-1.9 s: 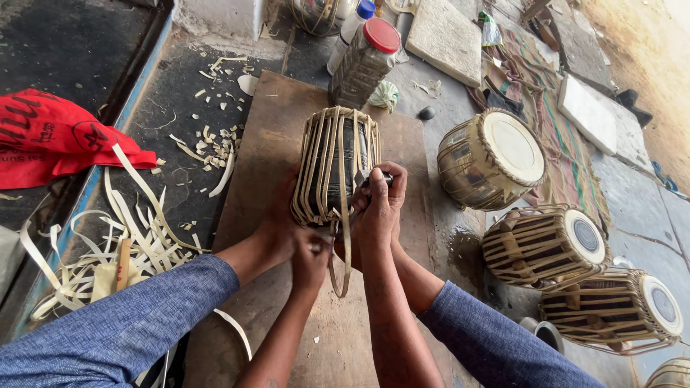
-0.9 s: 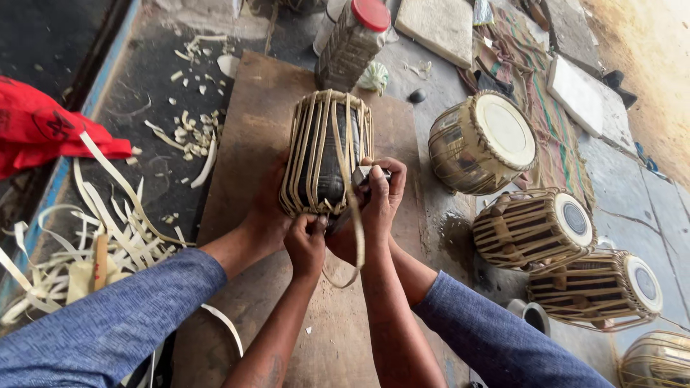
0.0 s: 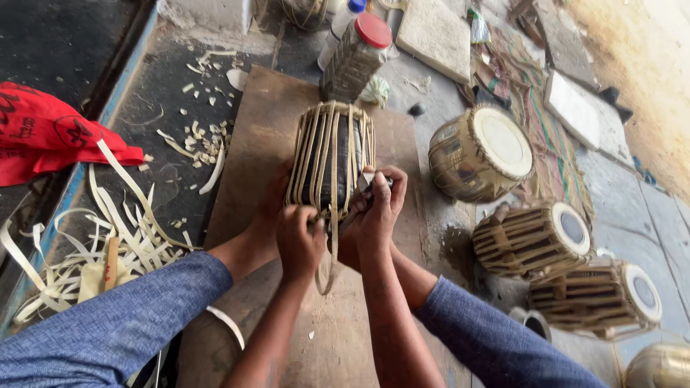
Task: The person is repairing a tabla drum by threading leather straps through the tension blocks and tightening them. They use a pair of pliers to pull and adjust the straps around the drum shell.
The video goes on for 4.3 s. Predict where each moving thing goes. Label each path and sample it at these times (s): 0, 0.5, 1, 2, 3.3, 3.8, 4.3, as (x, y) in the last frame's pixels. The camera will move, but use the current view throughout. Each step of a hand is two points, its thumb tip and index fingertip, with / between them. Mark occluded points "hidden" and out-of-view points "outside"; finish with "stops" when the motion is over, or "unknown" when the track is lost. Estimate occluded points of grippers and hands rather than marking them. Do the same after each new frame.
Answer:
left hand: (325, 213)/(317, 209) (329, 207)/(327, 201) (313, 204)/(317, 204) (287, 186)/(286, 187) (337, 180)/(327, 160) (334, 184)/(318, 152) (341, 185)/(321, 140)
right hand: (379, 173)/(381, 173) (378, 169)/(381, 168) (375, 166)/(378, 165) (303, 200)/(296, 195) (347, 166)/(372, 139) (348, 169)/(372, 144) (341, 165)/(364, 142)

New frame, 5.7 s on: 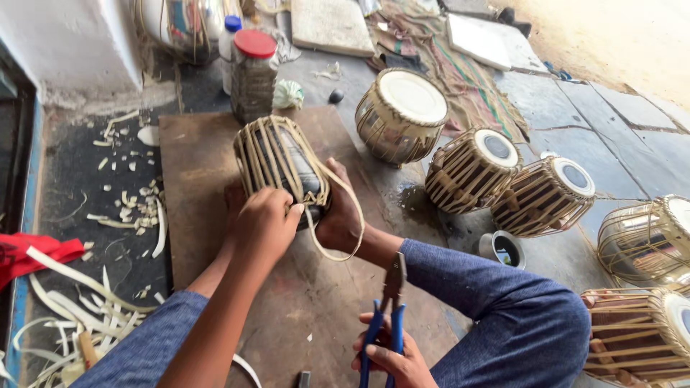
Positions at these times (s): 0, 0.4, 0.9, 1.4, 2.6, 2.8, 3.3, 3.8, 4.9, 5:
black tabla drum with leather lacing: (280, 167) (283, 170) (309, 197) (299, 189) (301, 191) (304, 188) (309, 192) (295, 197) (291, 187) (291, 186)
blue-handled pliers: (388, 318) (401, 309) (385, 305) (366, 304) (332, 290) (333, 287) (326, 283) (325, 279) (390, 286) (364, 296)
leather lacing strap: (345, 253) (335, 260) (335, 260) (320, 334) (334, 321) (338, 319) (331, 319) (320, 316) (292, 307) (292, 307)
left hand: (303, 209)/(291, 197) (298, 208)/(293, 176) (297, 266)/(308, 255) (292, 267)/(297, 267) (305, 258)/(301, 257) (309, 257)/(303, 253) (310, 253)/(301, 249) (283, 243)/(279, 235) unknown
right hand: (367, 348)/(362, 317) (394, 338)/(388, 305) (381, 326)/(375, 305) (362, 321)/(357, 305) (336, 307)/(328, 293) (335, 303)/(328, 291) (325, 292)/(321, 282) (324, 291)/(320, 271) (284, 220)/(279, 212) (282, 217)/(275, 211)

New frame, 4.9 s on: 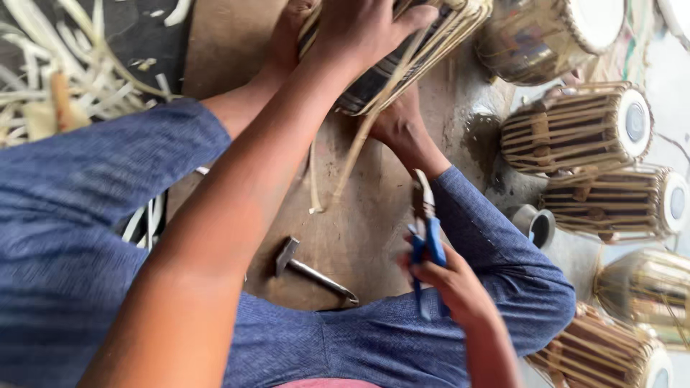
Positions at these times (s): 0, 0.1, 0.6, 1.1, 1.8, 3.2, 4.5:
black tabla drum with leather lacing: (402, 46) (402, 44) (404, 47) (415, 42) (415, 39) (422, 30) (405, 46)
blue-handled pliers: (426, 237) (395, 231) (348, 202) (352, 180) (344, 174) (360, 173) (350, 182)
leather lacing strap: (334, 200) (334, 200) (334, 200) (346, 217) (333, 208) (356, 208) (357, 215)
right hand: (356, 86)/(353, 72) (360, 82)/(354, 68) (335, 124)/(337, 97) (357, 195)/(349, 178) (343, 192)/(348, 162) (364, 195)/(369, 160) (338, 195)/(352, 160)

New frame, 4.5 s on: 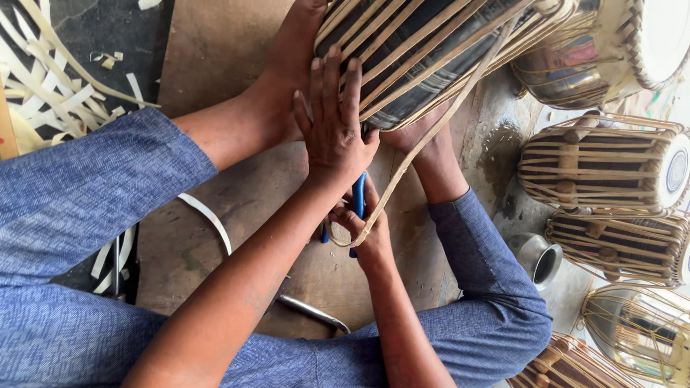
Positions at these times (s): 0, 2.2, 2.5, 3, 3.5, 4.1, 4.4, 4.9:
black tabla drum with leather lacing: (431, 52) (425, 39) (442, 34) (413, 50) stops
blue-handled pliers: (354, 196) (385, 269) (359, 253) stops
leather lacing strap: (358, 239) (357, 186) (353, 223) (326, 172) (303, 176) (393, 169) (328, 174) (330, 230)
left hand: (379, 126)/(353, 65) outside (451, 99)/(433, 75) (338, 130)/(323, 132) (341, 127)/(338, 128) (418, 94)/(411, 87) (381, 70)/(380, 70) (353, 242)/(359, 155)
right hand: (339, 209)/(358, 169) (381, 288)/(380, 275) (363, 253)/(369, 229) (322, 171)/(319, 172) (335, 121)/(331, 119) (366, 155)/(356, 148) (354, 168)/(336, 166) (333, 175)/(317, 186)

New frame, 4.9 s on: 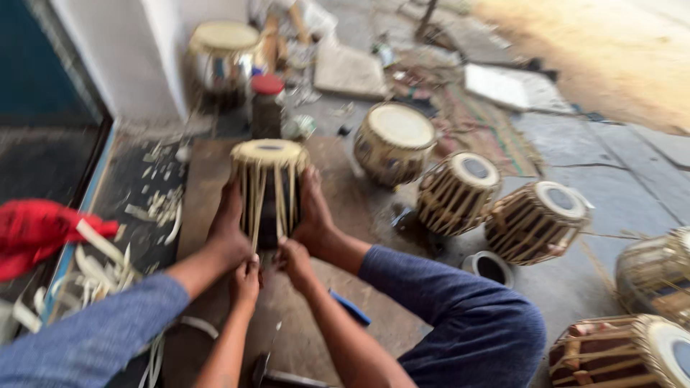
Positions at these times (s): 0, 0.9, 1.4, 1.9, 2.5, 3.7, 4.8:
black tabla drum with leather lacing: (270, 192) (273, 188) (275, 205) (270, 181) (268, 177) (279, 182) (278, 199)
leather lacing strap: (259, 237) (272, 278) (282, 307) (289, 280) (277, 269) (290, 257) (289, 270)
left hand: (272, 238)/(251, 202) (268, 181)/(283, 192) (272, 191)/(278, 207) (272, 203)/(242, 171) (275, 217)/(244, 185) (267, 200)/(246, 162) (285, 209)/(266, 165)
right hand: (282, 244)/(278, 255) (292, 176)/(280, 181) (301, 292)/(302, 311) (303, 298)/(305, 316) (279, 316)/(290, 327) (273, 213)/(265, 197) (262, 208)/(260, 180)

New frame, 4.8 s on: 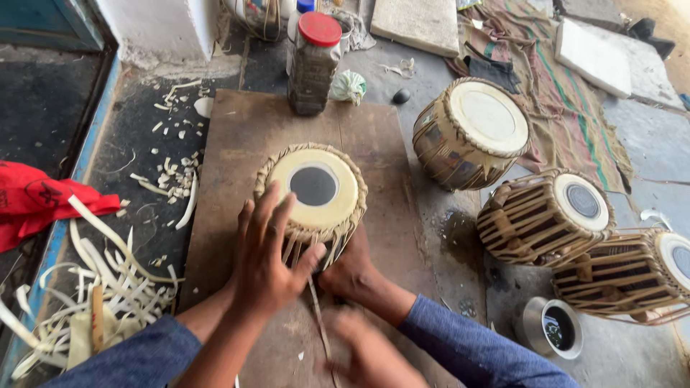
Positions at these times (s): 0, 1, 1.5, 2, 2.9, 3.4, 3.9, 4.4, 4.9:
black tabla drum with leather lacing: (310, 207) (304, 181) (315, 177) (321, 190) (321, 185) (307, 176) (307, 176) (309, 174) (309, 163)
leather lacing strap: (321, 323) (321, 323) (333, 319) (324, 318) (351, 297) (324, 268) (317, 269) (312, 262) (318, 253)
left hand: (327, 249)/(307, 192) (313, 379)/(314, 368) (293, 380)/(295, 379) (300, 233)/(269, 219) (307, 239)/(298, 230) (284, 244)/(298, 241) (300, 224)/(299, 220) (298, 207)/(297, 211) (309, 200)/(306, 207)
right hand: (298, 274)/(298, 225) (309, 212)/(318, 169) (338, 335)/(349, 325) (329, 333)/(336, 330) (369, 320)/(365, 329) (325, 294)/(312, 308) (329, 292)/(323, 300) (340, 276)/(334, 283) (341, 211)/(343, 195)

